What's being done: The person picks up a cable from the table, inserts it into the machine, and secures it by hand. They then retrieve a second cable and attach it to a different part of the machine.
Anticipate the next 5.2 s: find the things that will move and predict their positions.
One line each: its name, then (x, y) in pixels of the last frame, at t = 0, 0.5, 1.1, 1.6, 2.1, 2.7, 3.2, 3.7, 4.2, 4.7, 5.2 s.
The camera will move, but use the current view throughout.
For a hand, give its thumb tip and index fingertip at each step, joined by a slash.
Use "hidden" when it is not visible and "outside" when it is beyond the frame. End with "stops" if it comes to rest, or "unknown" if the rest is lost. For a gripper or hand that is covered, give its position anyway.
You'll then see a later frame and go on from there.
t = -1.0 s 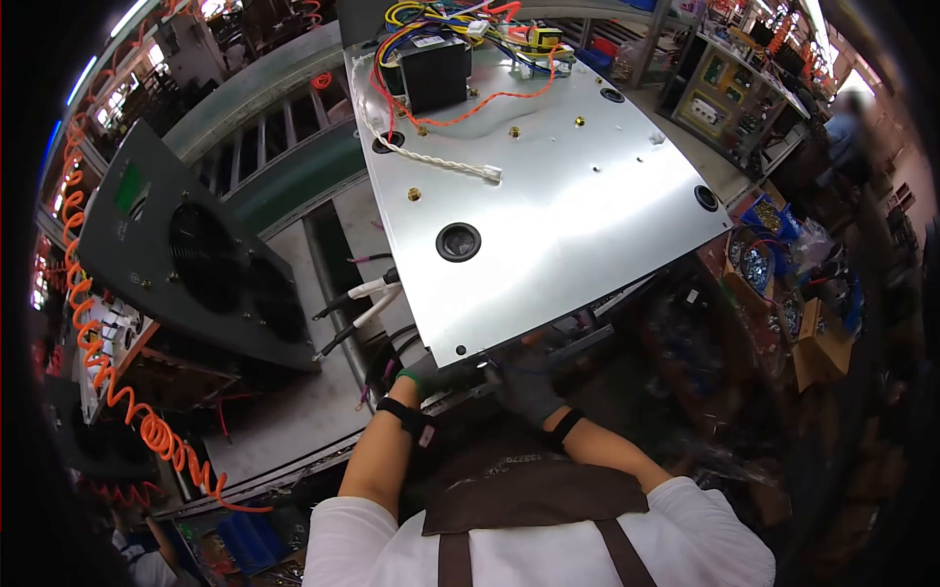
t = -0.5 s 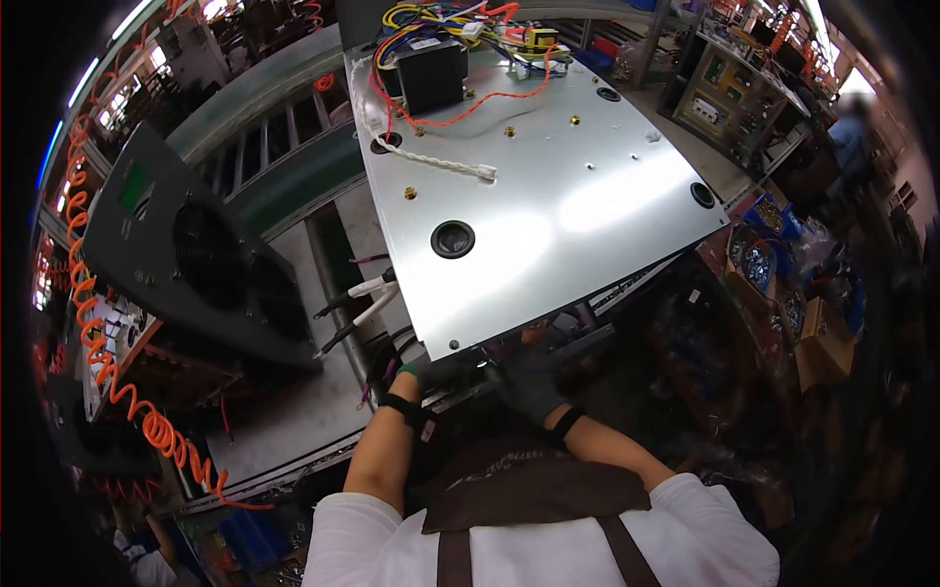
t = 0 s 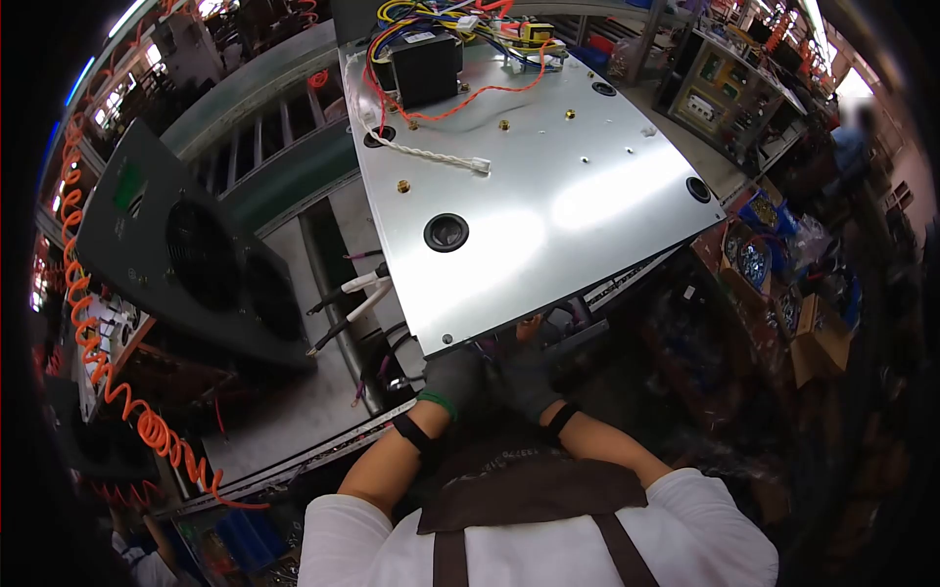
thin dark cable with purple ends: (483, 354) (480, 351) (481, 351) (489, 358) (482, 352) (470, 341) (469, 340) (474, 346) stops
left hand: (479, 369)/(474, 364) (476, 371)/(468, 358) (450, 371)/(460, 366) (458, 377)/(460, 360) (477, 369)/(474, 358) (481, 362)/(480, 362) (478, 362)/(477, 359) (466, 367)/(471, 355) (477, 378)/(471, 371) (474, 373)/(471, 369) (471, 369)/(472, 361)

